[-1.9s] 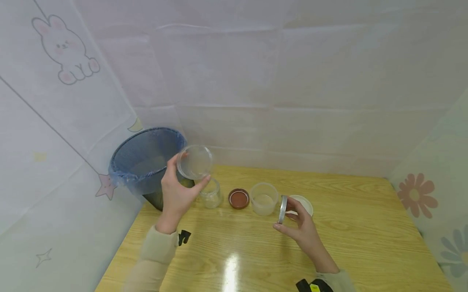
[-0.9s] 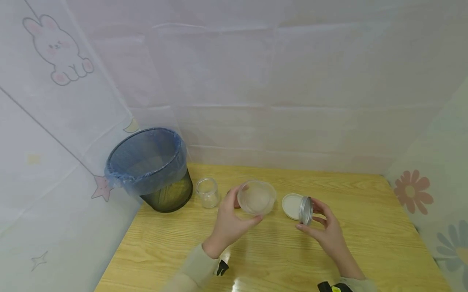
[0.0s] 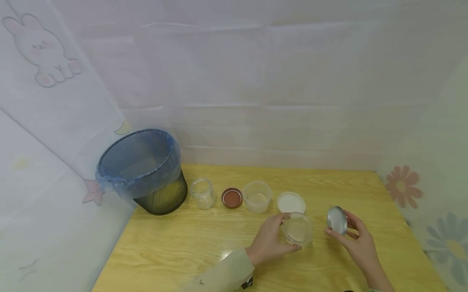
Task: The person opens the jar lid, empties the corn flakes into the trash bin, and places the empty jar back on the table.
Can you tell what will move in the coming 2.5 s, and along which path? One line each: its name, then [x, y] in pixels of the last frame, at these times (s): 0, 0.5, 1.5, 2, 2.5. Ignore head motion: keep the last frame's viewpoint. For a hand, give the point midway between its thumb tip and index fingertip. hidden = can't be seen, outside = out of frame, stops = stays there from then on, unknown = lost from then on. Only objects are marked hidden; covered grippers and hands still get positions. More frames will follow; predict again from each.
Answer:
clear plastic jar: [296, 229] [319, 225] [320, 211] stops
silver metal lid: [337, 221] [348, 227] [350, 218] [351, 211] [351, 211]
left hand: [303, 232] [322, 228] [316, 213] [319, 220] [315, 213]
right hand: [344, 222] [355, 228] [356, 218] [359, 213] [360, 207]

